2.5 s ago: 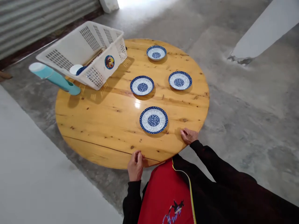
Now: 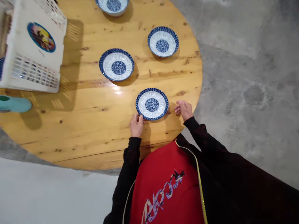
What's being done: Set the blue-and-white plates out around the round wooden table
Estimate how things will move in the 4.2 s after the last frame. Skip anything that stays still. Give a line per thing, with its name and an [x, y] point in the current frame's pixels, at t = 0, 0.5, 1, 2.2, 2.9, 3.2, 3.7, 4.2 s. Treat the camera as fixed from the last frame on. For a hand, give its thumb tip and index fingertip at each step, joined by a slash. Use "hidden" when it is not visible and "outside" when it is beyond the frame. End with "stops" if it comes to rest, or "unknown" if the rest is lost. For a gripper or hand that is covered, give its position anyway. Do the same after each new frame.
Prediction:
blue-and-white plate: [117, 65] [117, 65] [117, 65] [87, 120] [80, 121] stops
left hand: [142, 116]/[143, 116] [138, 114]/[140, 116] [114, 93]/[116, 93] [79, 137]/[82, 133] [69, 137]/[74, 134] [72, 136]/[77, 137] [71, 136]/[75, 138] unknown
right hand: [179, 100]/[178, 104] [172, 97]/[172, 100] [138, 69]/[139, 70] [104, 118]/[102, 118] [93, 122]/[97, 123] [94, 124]/[99, 125] [97, 121]/[99, 123] [96, 123]/[97, 126]

